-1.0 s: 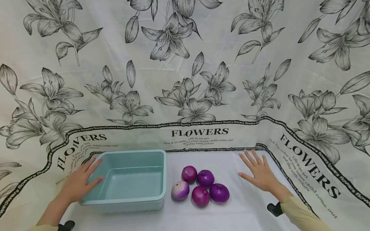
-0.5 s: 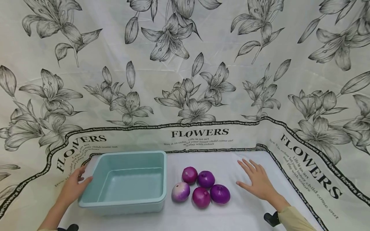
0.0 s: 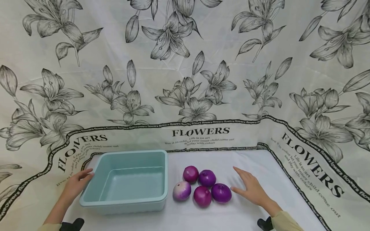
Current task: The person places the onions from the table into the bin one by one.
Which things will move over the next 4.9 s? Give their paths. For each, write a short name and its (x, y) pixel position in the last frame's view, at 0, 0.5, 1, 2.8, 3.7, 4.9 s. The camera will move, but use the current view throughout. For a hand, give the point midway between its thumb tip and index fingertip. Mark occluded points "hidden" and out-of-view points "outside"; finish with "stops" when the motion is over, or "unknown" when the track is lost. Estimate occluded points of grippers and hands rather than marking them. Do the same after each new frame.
dark purple onion: (221, 193) (221, 193) (221, 193) (220, 193) (223, 183) (179, 166)
right hand: (237, 176) (230, 183) (226, 187) (222, 191) (224, 180) (181, 165)

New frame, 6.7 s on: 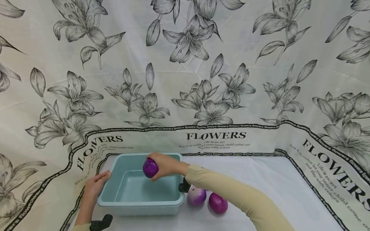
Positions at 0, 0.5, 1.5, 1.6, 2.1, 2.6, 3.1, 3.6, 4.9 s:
dark purple onion: (151, 168) (144, 172) (146, 188) (146, 189) (157, 187) stops
right hand: (155, 169) (148, 174) (150, 190) (150, 191) (152, 184) (154, 176) (164, 169) (178, 165) (219, 184)

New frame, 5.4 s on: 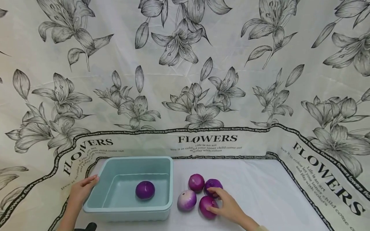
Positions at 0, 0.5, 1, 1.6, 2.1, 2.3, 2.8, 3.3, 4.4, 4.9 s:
magenta onion: (208, 207) (208, 207) (208, 208) (207, 208) (207, 208) (207, 208) (208, 207) (206, 201) (183, 184) (161, 182)
right hand: (212, 197) (212, 202) (209, 205) (208, 207) (207, 208) (207, 209) (209, 208) (208, 202) (185, 184) (163, 183)

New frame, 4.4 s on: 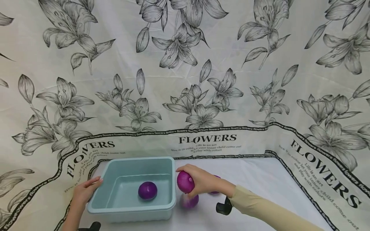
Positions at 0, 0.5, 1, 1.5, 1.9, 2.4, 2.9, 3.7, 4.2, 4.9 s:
magenta onion: (186, 182) (164, 181) (146, 180) (134, 185) (131, 186) (129, 186) (129, 195) (138, 198) (135, 202) (135, 202)
right hand: (187, 183) (166, 182) (148, 182) (138, 186) (134, 187) (133, 186) (134, 198) (144, 199) (144, 199) (143, 189)

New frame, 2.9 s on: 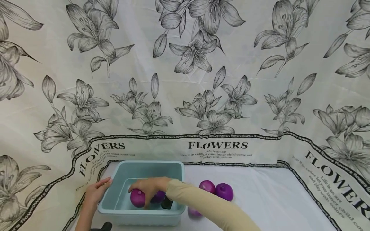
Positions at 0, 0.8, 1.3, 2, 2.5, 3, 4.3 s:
magenta onion: (138, 198) (146, 201) (144, 205) stops
right hand: (143, 201) (152, 203) (152, 203) (152, 192) (153, 190) (166, 185) (203, 190)

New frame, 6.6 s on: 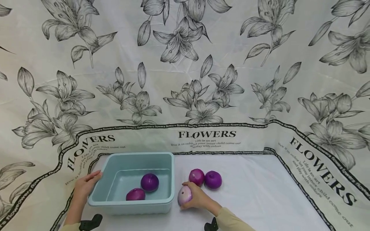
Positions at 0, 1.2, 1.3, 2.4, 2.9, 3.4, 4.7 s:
white and purple onion: (185, 196) (187, 180) (186, 178) (170, 160) (154, 166) (145, 165) (136, 178)
right hand: (188, 194) (189, 181) (189, 179) (172, 162) (157, 167) (148, 166) (140, 178)

